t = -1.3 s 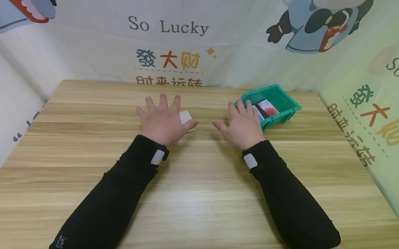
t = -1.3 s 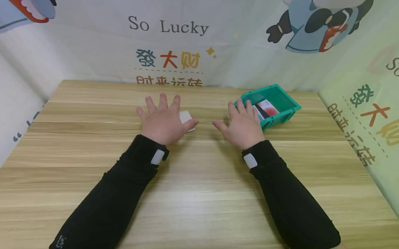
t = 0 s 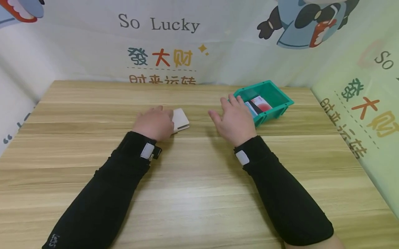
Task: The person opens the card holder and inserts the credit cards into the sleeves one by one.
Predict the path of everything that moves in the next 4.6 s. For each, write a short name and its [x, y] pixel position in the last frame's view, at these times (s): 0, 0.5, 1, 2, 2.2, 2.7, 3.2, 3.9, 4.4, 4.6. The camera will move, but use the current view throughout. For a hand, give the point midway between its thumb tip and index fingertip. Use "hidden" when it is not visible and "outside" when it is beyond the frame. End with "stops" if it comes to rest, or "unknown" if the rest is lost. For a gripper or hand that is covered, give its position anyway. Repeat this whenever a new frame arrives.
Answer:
white card holder: [178, 120] [182, 127] [186, 136] [195, 150] [196, 152] stops
left hand: [169, 120] [168, 132] [173, 140] [189, 150] [188, 151] [191, 150] stops

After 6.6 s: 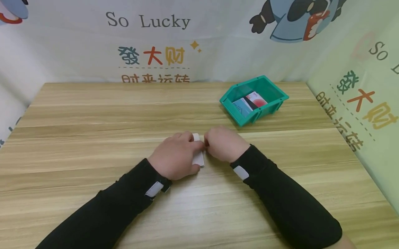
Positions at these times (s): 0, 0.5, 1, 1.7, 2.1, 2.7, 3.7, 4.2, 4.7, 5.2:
white card holder: [196, 151] [196, 151] [194, 153] [189, 151] stops
green plastic bin: [254, 100] [254, 100] [254, 100] [254, 100] [254, 100] [254, 100] [254, 100] [253, 100] [246, 101] [246, 103]
left hand: [197, 155] [199, 154] [191, 146] [173, 139] [167, 138] [165, 144] [170, 148] stops
right hand: [202, 145] [201, 146] [201, 147] [203, 147] [206, 146] [207, 146] [218, 118] [222, 120] [228, 128] [233, 113]

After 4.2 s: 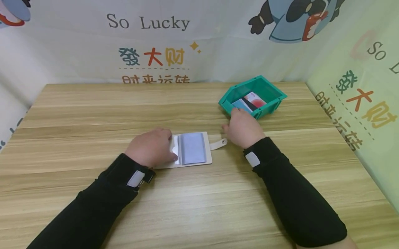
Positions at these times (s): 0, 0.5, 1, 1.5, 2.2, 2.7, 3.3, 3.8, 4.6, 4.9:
left hand: [171, 147] [170, 148] [171, 149] [172, 149] [173, 149] [173, 149] [173, 148] [173, 148] [173, 137] [175, 132]
right hand: [222, 120] [228, 128] [233, 113] [235, 112] [236, 112] [236, 111] [238, 108] [239, 106] [245, 99] [236, 99]

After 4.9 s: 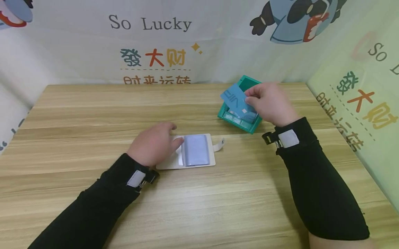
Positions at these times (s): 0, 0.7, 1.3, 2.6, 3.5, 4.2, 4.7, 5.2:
blue credit card: [238, 102] [197, 124] [182, 133] [176, 145] [181, 146] [188, 147] [190, 148] [195, 149]
left hand: [176, 133] [185, 122] [174, 122] [170, 134] [177, 137] [176, 138] [178, 140] [181, 142]
right hand: [237, 100] [200, 128] [200, 138] [200, 153] [200, 154] [200, 153] [200, 151] [200, 148]

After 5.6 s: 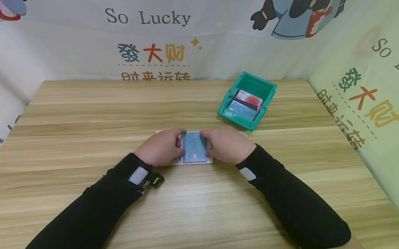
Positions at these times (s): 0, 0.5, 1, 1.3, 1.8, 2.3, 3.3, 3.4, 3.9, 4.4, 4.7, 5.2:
blue credit card: [195, 147] [195, 146] [194, 145] [191, 144] [187, 142] [181, 141] [175, 144] [176, 145] [179, 147] stops
left hand: [182, 139] [181, 139] [182, 141] [187, 145] [190, 137] [178, 140] [172, 134] [173, 135] [175, 140] [176, 140] [178, 142] [178, 144]
right hand: [198, 143] [196, 142] [194, 136] [193, 134] [188, 140] [194, 148] [199, 150] [199, 150] [201, 149] [201, 147] [208, 124] [232, 101]

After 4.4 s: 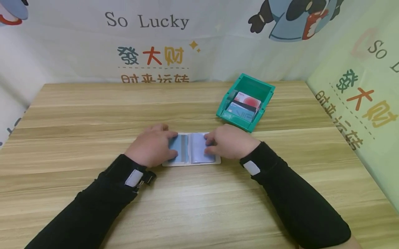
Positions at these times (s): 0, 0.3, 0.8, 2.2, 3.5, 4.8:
blue credit card: [240, 112] [240, 112] [240, 112] [232, 108] [232, 107] [233, 101]
right hand: [200, 148] [207, 125] [231, 103] [237, 110] [237, 108] [232, 94]

